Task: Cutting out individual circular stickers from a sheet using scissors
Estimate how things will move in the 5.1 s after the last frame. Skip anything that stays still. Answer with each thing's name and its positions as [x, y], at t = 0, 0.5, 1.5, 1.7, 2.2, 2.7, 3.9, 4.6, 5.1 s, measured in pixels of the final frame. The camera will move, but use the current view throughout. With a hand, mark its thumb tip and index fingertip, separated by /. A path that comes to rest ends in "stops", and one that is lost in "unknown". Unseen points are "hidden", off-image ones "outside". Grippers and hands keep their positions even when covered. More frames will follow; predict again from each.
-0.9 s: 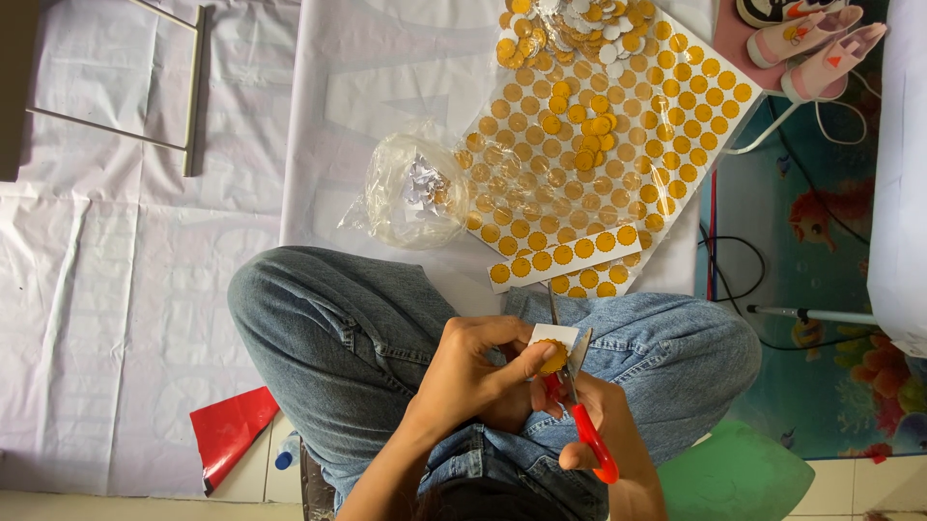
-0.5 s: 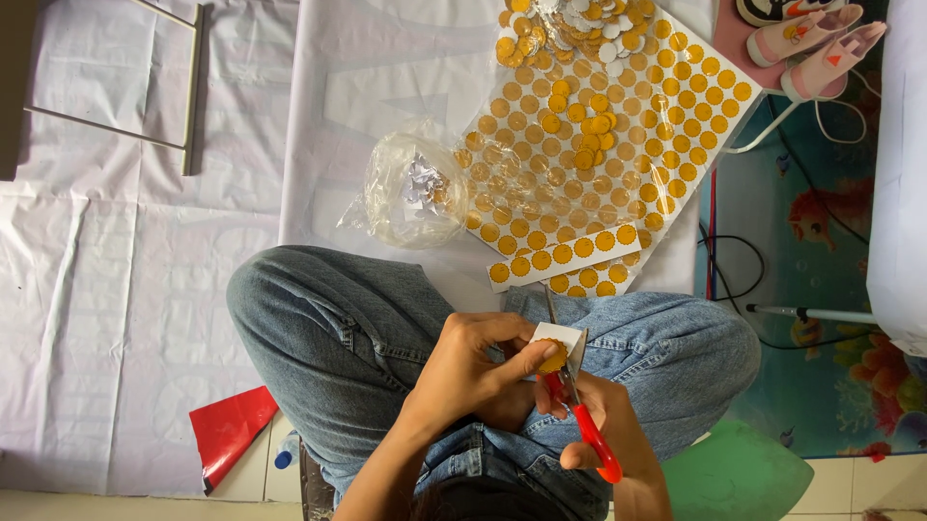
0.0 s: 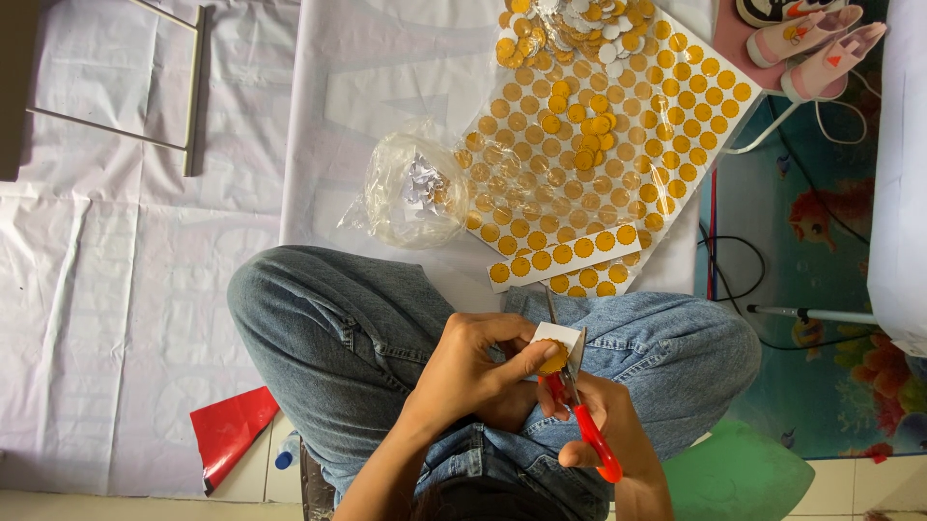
left hand: [553, 346]/[544, 361] [555, 351]/[545, 360] [562, 352]/[547, 376] [565, 352]/[549, 381] [565, 354]/[554, 377] [561, 347]/[550, 369] [552, 356]/[520, 374] [567, 360]/[567, 378] [563, 364]/[560, 380]
right hand: [569, 457]/[551, 412] [574, 465]/[537, 380] [576, 461]/[548, 398] [574, 459]/[551, 398] [571, 454]/[555, 397] [564, 449]/[555, 408] [562, 451]/[535, 395] [559, 452]/[555, 402] [561, 455]/[545, 397]

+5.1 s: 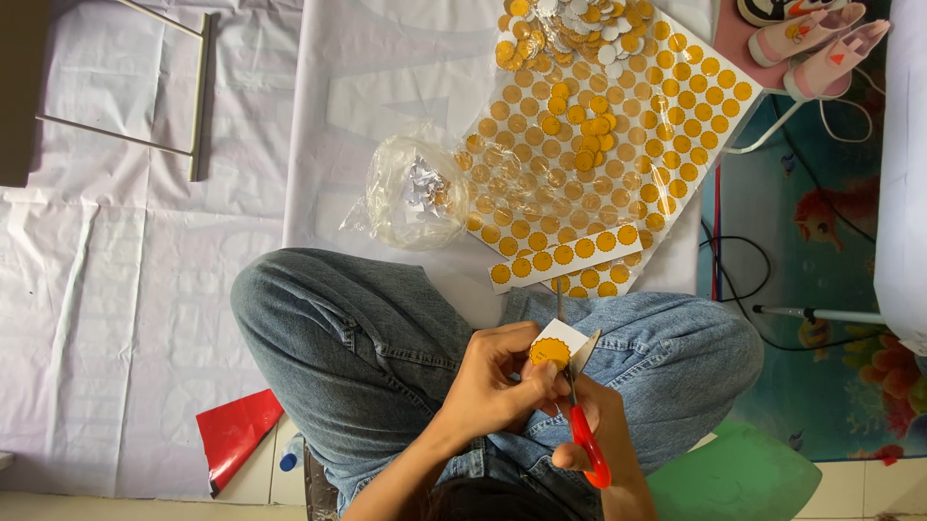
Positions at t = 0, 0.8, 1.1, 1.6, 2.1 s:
right hand: [560, 455]/[545, 397] [565, 453]/[557, 398] [566, 455]/[552, 400] [575, 469]/[553, 407] [572, 466]/[554, 410]

